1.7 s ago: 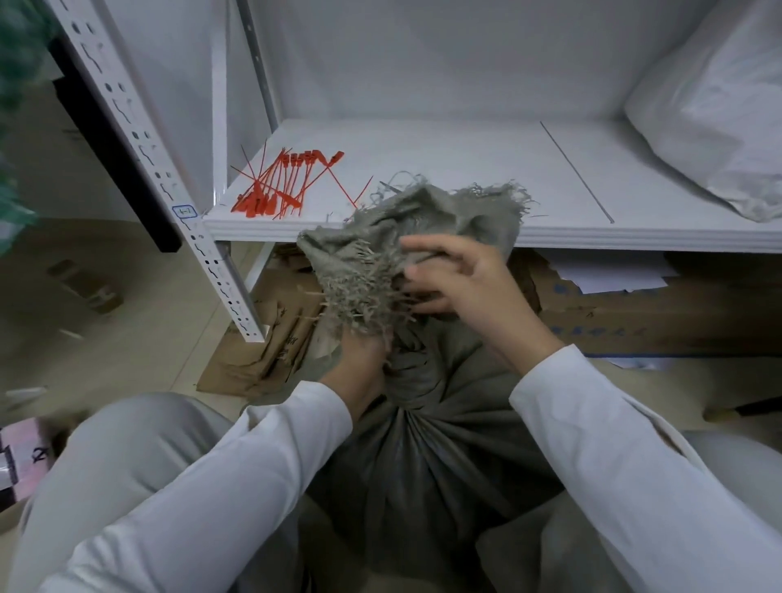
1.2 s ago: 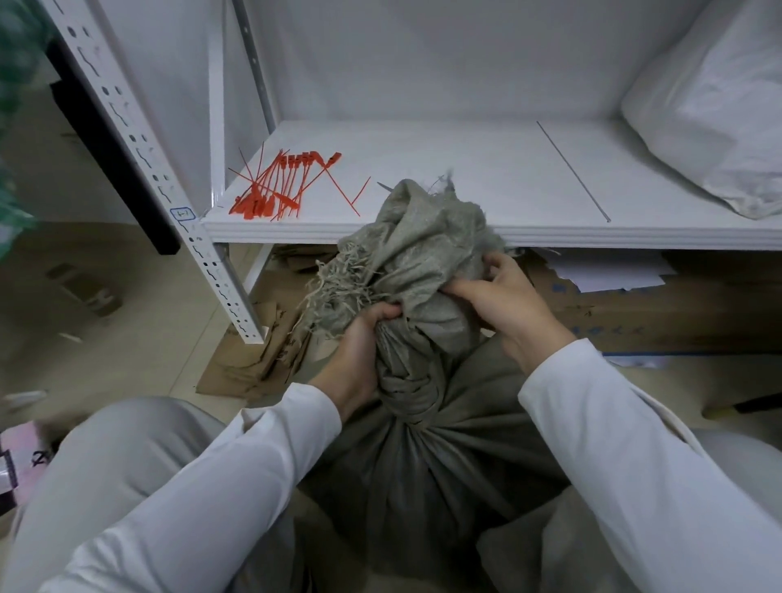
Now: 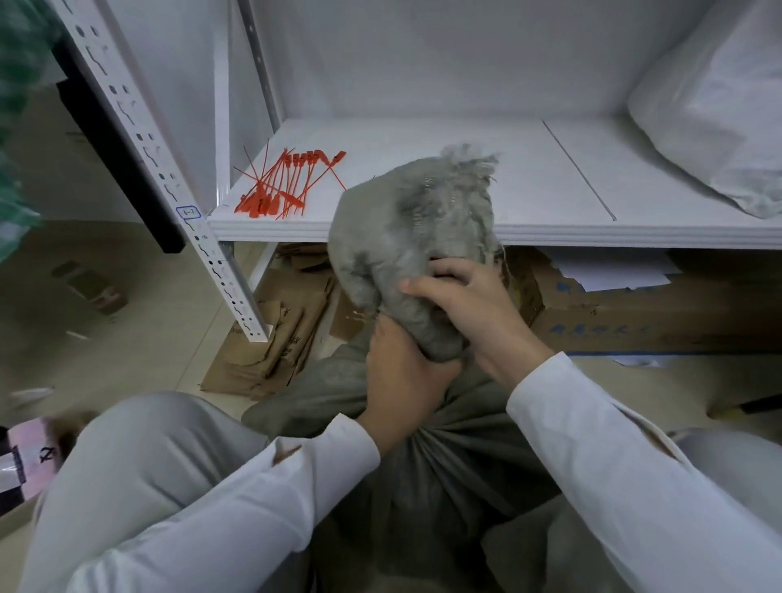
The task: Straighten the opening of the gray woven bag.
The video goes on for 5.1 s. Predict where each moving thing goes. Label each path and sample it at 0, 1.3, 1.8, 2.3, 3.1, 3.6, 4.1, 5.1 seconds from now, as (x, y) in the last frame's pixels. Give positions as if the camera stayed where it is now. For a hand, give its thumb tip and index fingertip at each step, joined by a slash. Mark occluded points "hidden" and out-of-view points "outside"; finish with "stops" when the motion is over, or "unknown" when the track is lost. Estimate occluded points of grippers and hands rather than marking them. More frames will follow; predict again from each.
gray woven bag: (422, 397) (415, 391) (415, 405) (422, 413) (425, 430) (426, 438) stops
left hand: (472, 347)/(421, 296) (386, 297)/(411, 300) unknown
right hand: (394, 285)/(405, 275) (411, 352)/(432, 295) (415, 368)/(416, 302) (424, 328)/(445, 314) (473, 288)/(462, 287) (474, 346)/(447, 316) (430, 401)/(421, 375) (416, 435)/(418, 395)

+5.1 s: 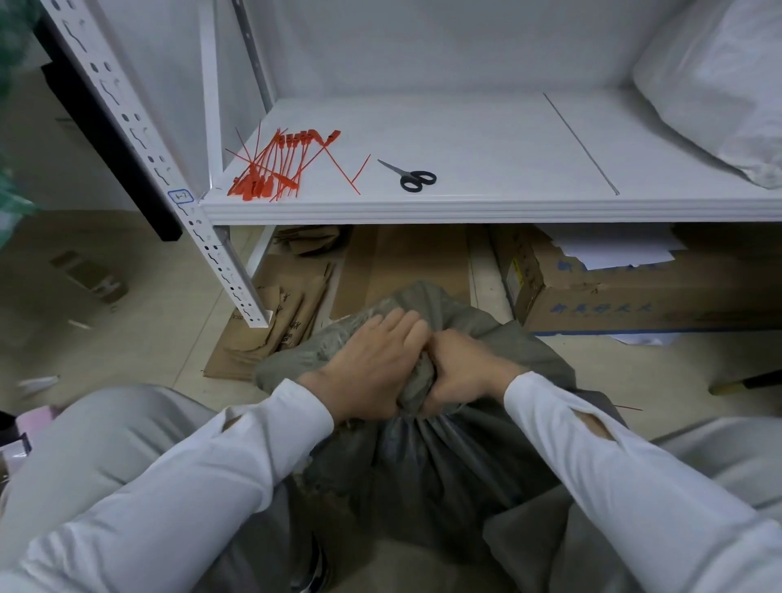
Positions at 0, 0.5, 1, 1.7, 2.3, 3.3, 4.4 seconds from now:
gray woven bag: (422, 416) (425, 418) (423, 417) (416, 412) (417, 410) (413, 412) (405, 400)
left hand: (415, 398)/(417, 348) (428, 424)/(436, 379) (426, 405)/(403, 381) (417, 388)/(393, 359) (420, 410)/(405, 390) (403, 417)/(386, 387) (374, 362)/(363, 357)
right hand: (414, 414)/(417, 375) (414, 402)/(408, 374) (419, 421)/(416, 372) (408, 389)/(400, 368) (431, 377)/(414, 367) (425, 420)/(412, 394) (381, 255)/(373, 238)

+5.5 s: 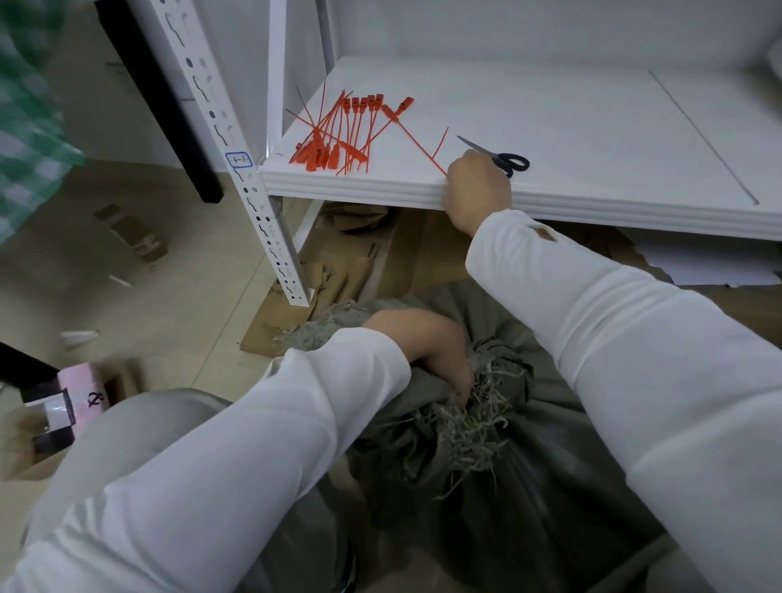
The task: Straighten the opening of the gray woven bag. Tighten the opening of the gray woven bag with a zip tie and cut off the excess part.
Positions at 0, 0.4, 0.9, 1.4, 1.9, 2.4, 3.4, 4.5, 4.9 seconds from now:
gray woven bag: (501, 422) (494, 425) (491, 425) (488, 424) (489, 437) (504, 461) (505, 459) (500, 446) (494, 449)
red zip tie: (418, 144) (415, 152) (406, 154) (405, 153) (461, 154) (499, 288) (537, 304) (580, 304) (558, 300)
left hand: (467, 403)/(449, 383) (466, 406)/(452, 387) (467, 410)/(451, 392) (464, 411)/(450, 399) (466, 426)/(454, 404) (460, 429)/(457, 422) (477, 421)/(465, 405) (448, 403)/(450, 390) (442, 391)/(461, 375)
right hand: (461, 189)/(462, 181) (461, 187)/(464, 182) (454, 191)/(459, 185) (448, 183)/(452, 180) (519, 185)/(517, 181) (591, 305)/(581, 316) (511, 338)/(509, 339) (562, 309)/(548, 314) (540, 308)/(525, 317)

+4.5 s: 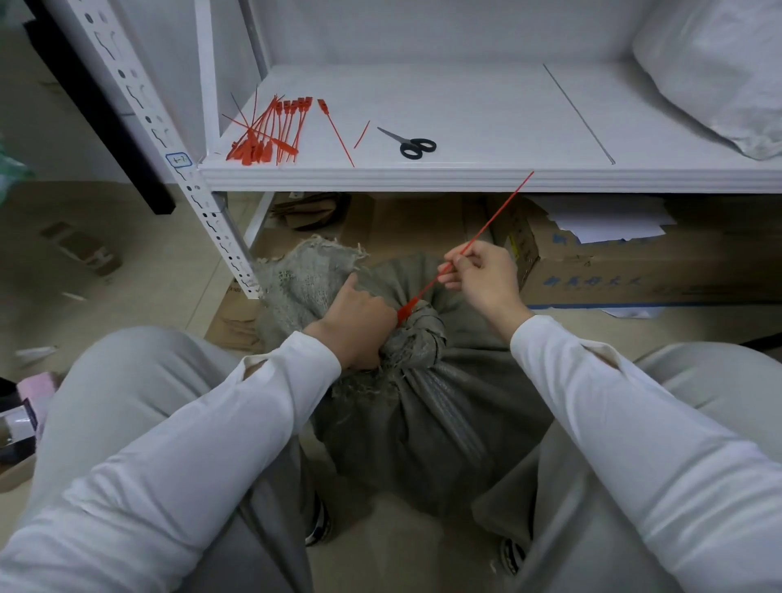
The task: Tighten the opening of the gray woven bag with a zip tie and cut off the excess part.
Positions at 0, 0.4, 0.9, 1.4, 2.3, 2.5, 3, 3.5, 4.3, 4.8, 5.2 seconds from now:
red zip tie: (467, 247) (452, 246) (473, 218) (437, 239) (408, 311) (414, 306) (418, 305) (392, 288) (365, 256) (383, 265) (399, 293)
left hand: (377, 344)/(377, 334) (369, 334)/(386, 320) (369, 312)/(381, 320) (385, 306)/(390, 312) (378, 334)/(408, 306) (384, 338)/(420, 302) (395, 338)/(420, 304) (384, 325)/(395, 303) (371, 315)/(365, 311) (384, 332)/(387, 322) (385, 342)/(395, 321)
right hand: (460, 256)/(447, 260) (445, 258)/(431, 265) (474, 224)/(456, 230) (427, 256)/(417, 268) (403, 308)/(420, 328) (405, 310)/(411, 330) (405, 311)/(411, 318) (442, 329)/(438, 343) (433, 349)/(436, 350) (452, 327)/(467, 332) (446, 318)/(447, 317)

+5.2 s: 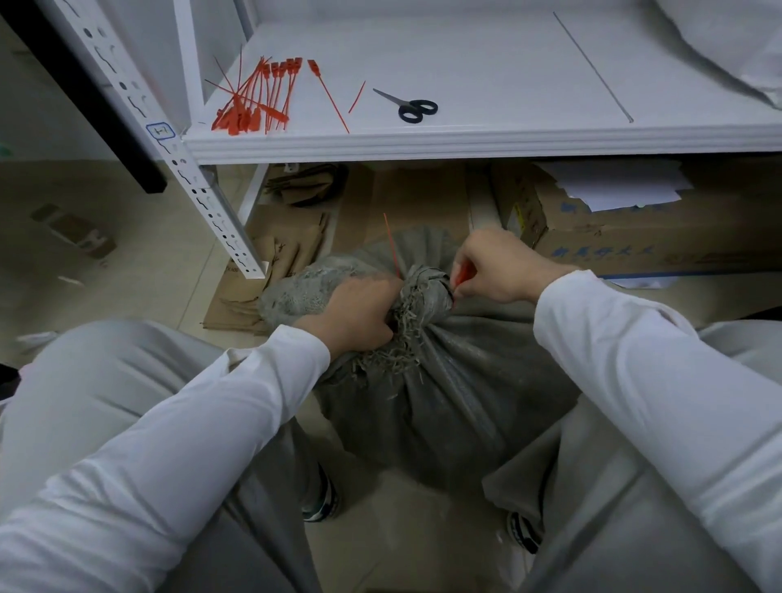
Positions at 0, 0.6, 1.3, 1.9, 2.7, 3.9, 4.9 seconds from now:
red zip tie: (401, 269) (443, 289) (450, 268) (441, 267) (447, 297) (454, 298) (434, 296)
left hand: (388, 320)/(398, 298) (394, 343)/(421, 297) (407, 327)/(428, 270) (412, 330)/(424, 272) (408, 361)/(411, 319) (434, 311)/(436, 312) (418, 297)/(407, 304)
right hand: (451, 293)/(453, 293) (436, 302)/(440, 300) (450, 262)/(449, 274) (441, 261)/(437, 271) (452, 290)/(452, 298) (443, 301)/(444, 311) (424, 300)/(421, 310)

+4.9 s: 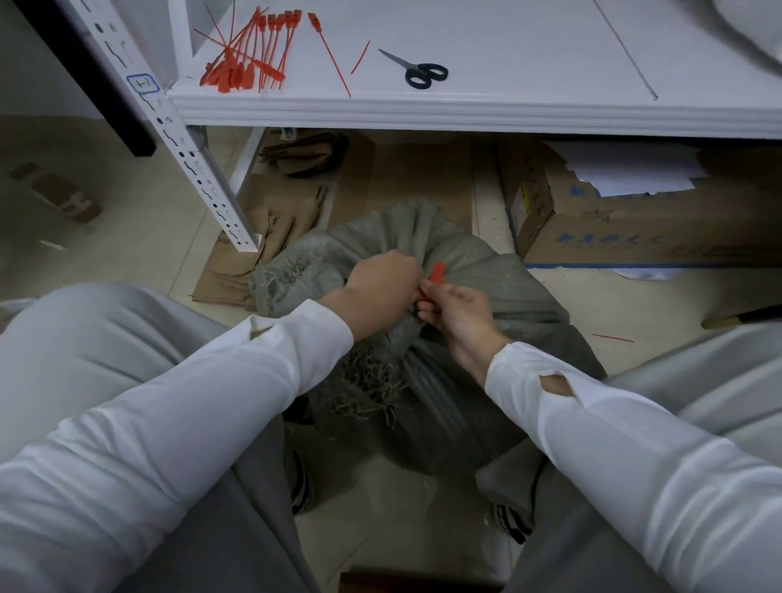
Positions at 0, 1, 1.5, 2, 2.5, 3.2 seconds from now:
left hand: (417, 279)/(405, 286) (418, 271)/(413, 288) (425, 285)/(415, 299) (418, 287)/(406, 296) stops
right hand: (423, 283)/(420, 293) (431, 282)/(425, 282) (435, 281)/(430, 278) (427, 291)/(423, 279) (431, 289)/(431, 277) (428, 287)/(429, 276)

